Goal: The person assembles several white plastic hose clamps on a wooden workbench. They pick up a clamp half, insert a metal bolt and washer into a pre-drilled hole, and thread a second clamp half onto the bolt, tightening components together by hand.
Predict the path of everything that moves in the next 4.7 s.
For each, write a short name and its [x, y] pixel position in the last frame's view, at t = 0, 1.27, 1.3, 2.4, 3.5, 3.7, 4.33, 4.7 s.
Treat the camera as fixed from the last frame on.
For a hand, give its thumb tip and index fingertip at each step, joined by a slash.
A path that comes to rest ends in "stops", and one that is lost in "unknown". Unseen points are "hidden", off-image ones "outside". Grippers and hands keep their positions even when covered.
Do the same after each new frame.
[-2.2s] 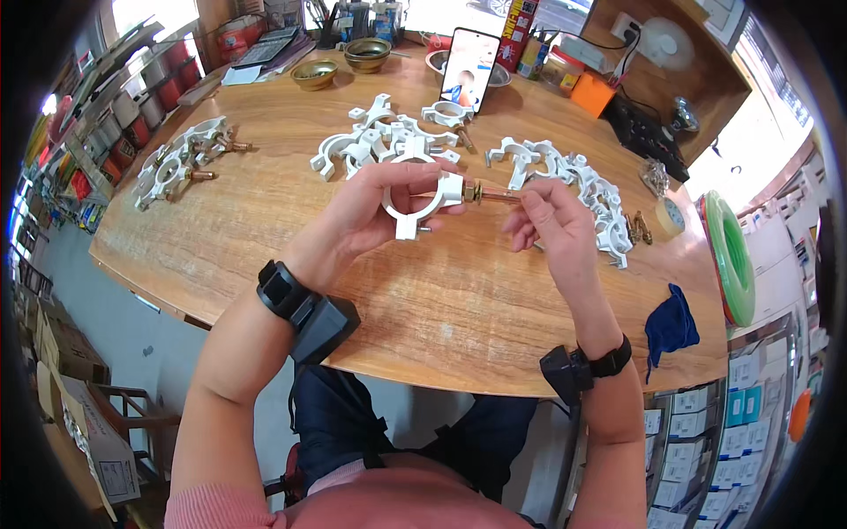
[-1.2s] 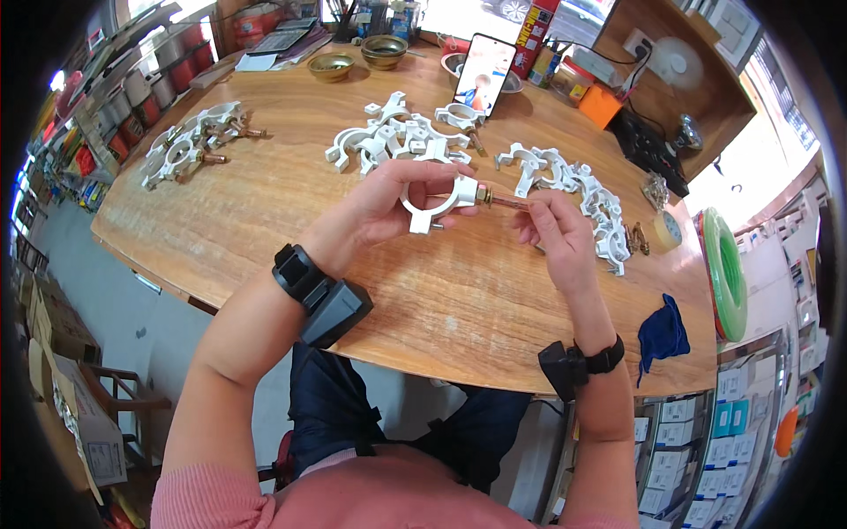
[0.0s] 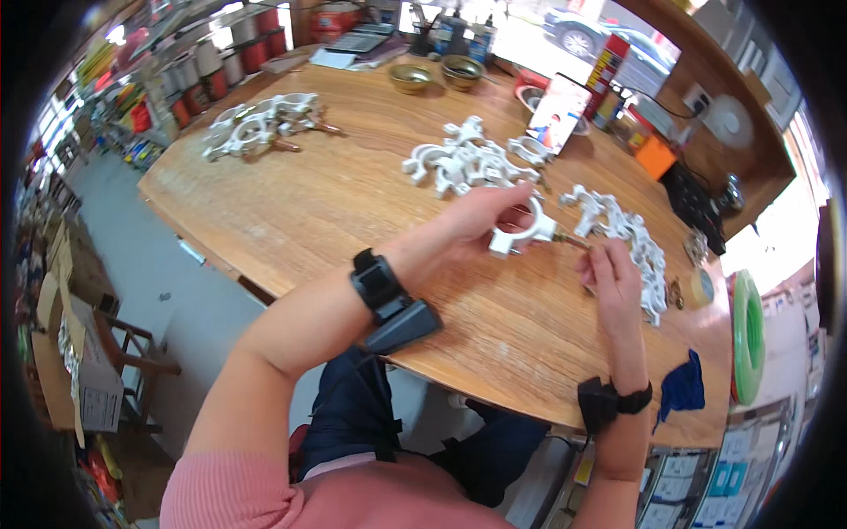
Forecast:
assembled white ring clamp: [520, 224] [531, 154] [520, 158] [239, 126] [253, 131] stops
brass anchor bolt: [570, 241] [538, 226] [526, 218] [270, 145] [292, 144] stops
white plastic clamp half: [654, 305] [654, 305] [654, 305] [654, 305] hidden hidden [648, 297] [663, 261]
left hand: [528, 185]/[536, 210] [554, 216]/[544, 235] [543, 212]/[535, 233] [249, 105]/[241, 116] [458, 85]/[463, 107] [449, 99]/[451, 115] [479, 117]/[490, 130] [534, 159]/[548, 174]
right hand: [595, 250]/[591, 260] [571, 254]/[551, 266] [567, 258]/[548, 270] [508, 306]/[504, 299] [616, 232]/[609, 246] [601, 211]/[608, 217] [648, 318]/[656, 313] [662, 271]/[650, 281]

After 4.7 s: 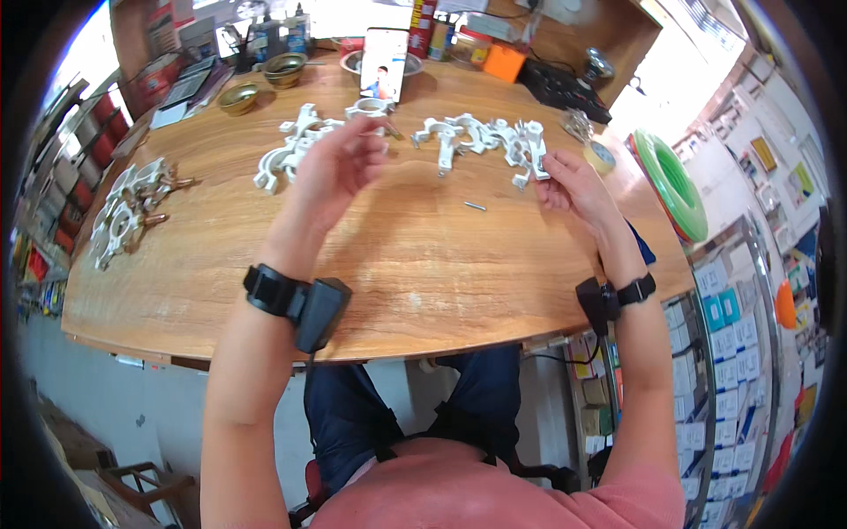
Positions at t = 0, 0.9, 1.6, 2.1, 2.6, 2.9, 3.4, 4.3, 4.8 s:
white plastic clamp half: [536, 151] [414, 136] [420, 141] [408, 144] [405, 147] [404, 149] [397, 154] [388, 163] [393, 165]
small silver screw: hidden [420, 135] [423, 138] [424, 141] [421, 143] [421, 145] [411, 152] [403, 162] [406, 165]
left hand: [359, 119]/[381, 125] [408, 147]/[403, 114] [420, 169]/[418, 116] [421, 167]/[409, 126] [415, 169]/[402, 131] [415, 168]/[402, 131] [407, 173]/[391, 139] [403, 178]/[385, 150] [406, 182]/[388, 155]
right hand: [541, 161]/[534, 175] [425, 159]/[437, 147] [448, 144]/[437, 156] [452, 145]/[438, 142] [453, 137]/[431, 153] [459, 132]/[434, 140] [442, 144]/[424, 151] [434, 146]/[414, 160] [434, 149]/[415, 162]

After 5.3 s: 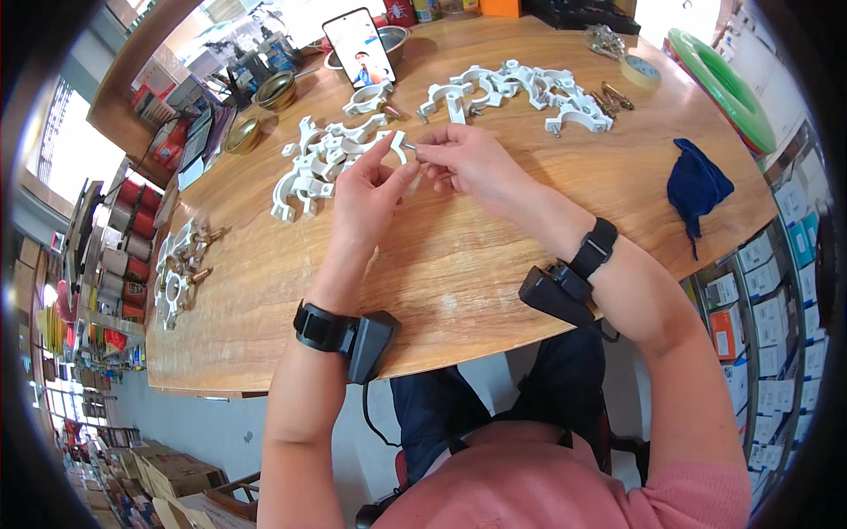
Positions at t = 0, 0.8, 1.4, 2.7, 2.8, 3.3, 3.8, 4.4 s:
white plastic clamp half: [400, 151] [385, 179] [389, 180] [371, 155] [364, 151] [420, 166] [407, 137] [396, 136]
small silver screw: [410, 147] [398, 146] [388, 145] hidden hidden hidden hidden [448, 153]
small silver screw: hidden [386, 219] [399, 221] [413, 164] [408, 154] hidden hidden [406, 131]
small metal nut: [418, 148] [436, 173] stops
left hand: [414, 168]/[390, 142] [377, 144]/[397, 151] [372, 141]/[403, 138] [342, 136]/[349, 123] [333, 137]/[336, 121] [371, 136]/[381, 115] [421, 160]/[402, 117] [408, 156]/[390, 120]
right hand: [421, 143]/[418, 154] [422, 150]/[421, 161] [418, 135]/[406, 153] [435, 131]/[451, 133] [411, 153]/[425, 170] [429, 124]/[430, 143] [421, 134]/[422, 133] [425, 95]/[423, 131]

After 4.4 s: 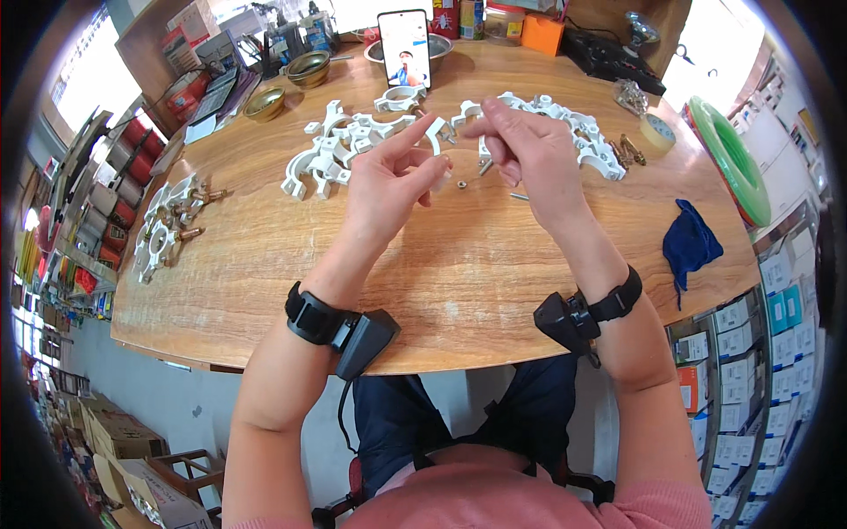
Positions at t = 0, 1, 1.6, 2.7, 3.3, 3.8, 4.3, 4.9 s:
white plastic clamp half: [434, 140] [437, 144] [441, 143] [438, 153] [439, 154] [441, 153] [442, 153] [428, 192]
small silver screw: [449, 138] [449, 140] [450, 140] [448, 152] [448, 155] [450, 154] [437, 155] [423, 155]
small metal nut: hidden hidden hidden [452, 152] [455, 156] [456, 157] [464, 162] [471, 168]
left hand: [443, 162]/[431, 124] [446, 163]/[432, 131] [446, 160]/[435, 130] [449, 167]/[436, 139] [448, 168]/[435, 136] [449, 170]/[437, 138] [450, 174]/[440, 141] [424, 163]/[440, 160]
right hand: [481, 109]/[465, 142] [478, 124]/[466, 142] [481, 120]/[465, 144] [460, 148]/[453, 160] [461, 147]/[451, 159] [458, 153]/[453, 159] [460, 152]/[462, 146] [477, 169]/[480, 163]

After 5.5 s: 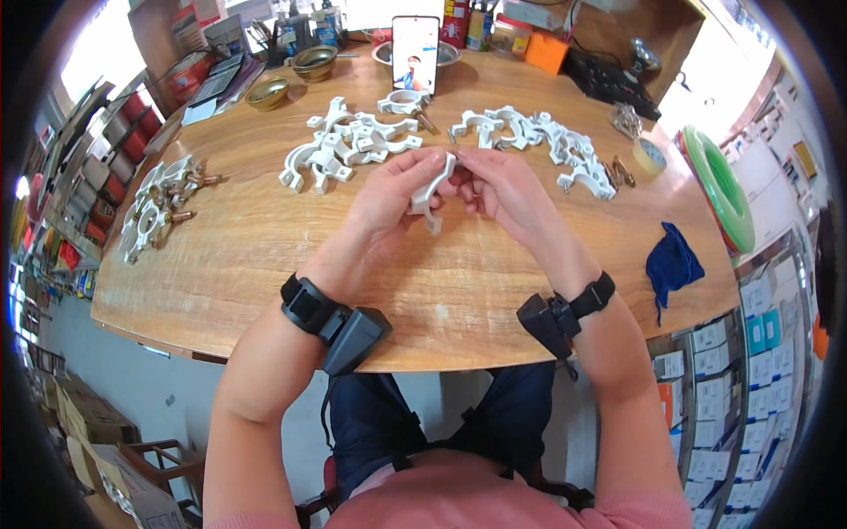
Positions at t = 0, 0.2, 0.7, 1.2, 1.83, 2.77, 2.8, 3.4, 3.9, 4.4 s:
white plastic clamp half: [429, 192] [405, 185] [377, 170] [302, 132] [316, 132] [404, 159] [406, 159] [393, 157] [393, 162] [367, 160]
white plastic clamp half: [401, 143] [401, 143] [401, 143] [401, 143] [394, 137] [452, 144] [454, 145] [446, 157] [448, 164] [417, 158]
small silver screw: [459, 146] [471, 142] [472, 192] stops
left hand: [437, 155]/[450, 158] [421, 135]/[434, 140] [373, 116]/[395, 130] [269, 99]/[304, 90] [280, 99]/[319, 92] [409, 139]/[422, 114] [412, 144]/[424, 115] [423, 155]/[431, 123] [427, 159]/[434, 131] [369, 116]/[399, 107]
right hand: [467, 150]/[450, 163] [483, 132]/[477, 152] [483, 152]/[486, 148] [546, 93]/[541, 124] [430, 140]/[430, 138] [456, 180]/[453, 147] [455, 180]/[454, 146] [448, 188]/[445, 150] [449, 193]/[445, 153] [518, 206]/[519, 196]

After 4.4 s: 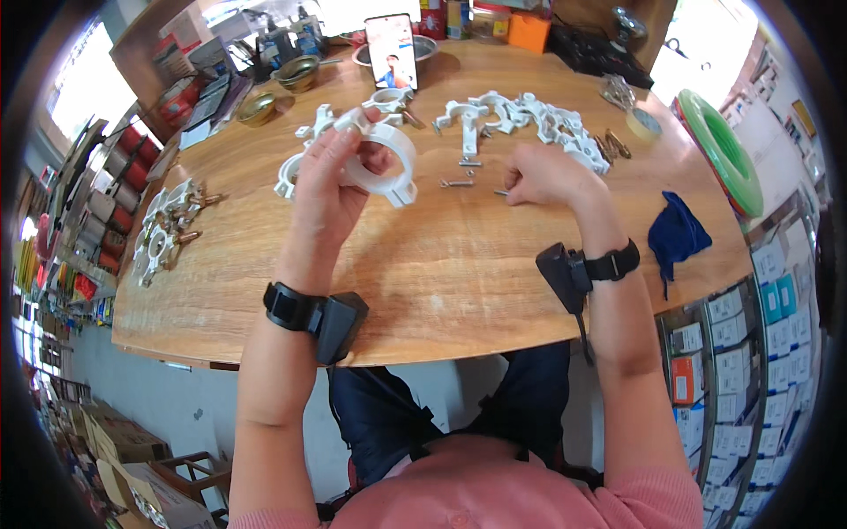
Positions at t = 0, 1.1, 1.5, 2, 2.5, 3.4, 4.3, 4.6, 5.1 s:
white plastic clamp half: [353, 169] [396, 173] [393, 167] [402, 178] [410, 188] [407, 215] stops
white plastic clamp half: [402, 161] [438, 178] [422, 155] [434, 168] [421, 181] [429, 206] [433, 209] stops
small silver screw: [503, 193] [434, 139] [424, 130] [414, 136] [406, 141] [431, 170] stops
small metal nut: [470, 173] [470, 173] [470, 173] [470, 173] [470, 173] [468, 154] [440, 172] stops
left hand: [348, 128]/[379, 115] [431, 170]/[431, 134] [430, 156]/[419, 125] [431, 160]/[429, 121] [395, 137]/[413, 141] [424, 160]/[434, 172] [430, 159]/[444, 170] stops
right hand: [514, 196]/[516, 185] [451, 141]/[447, 132] [425, 169]/[444, 133] [456, 133]/[445, 127] [484, 153]/[482, 145] [481, 161]/[474, 154] [453, 177]/[442, 162] stops

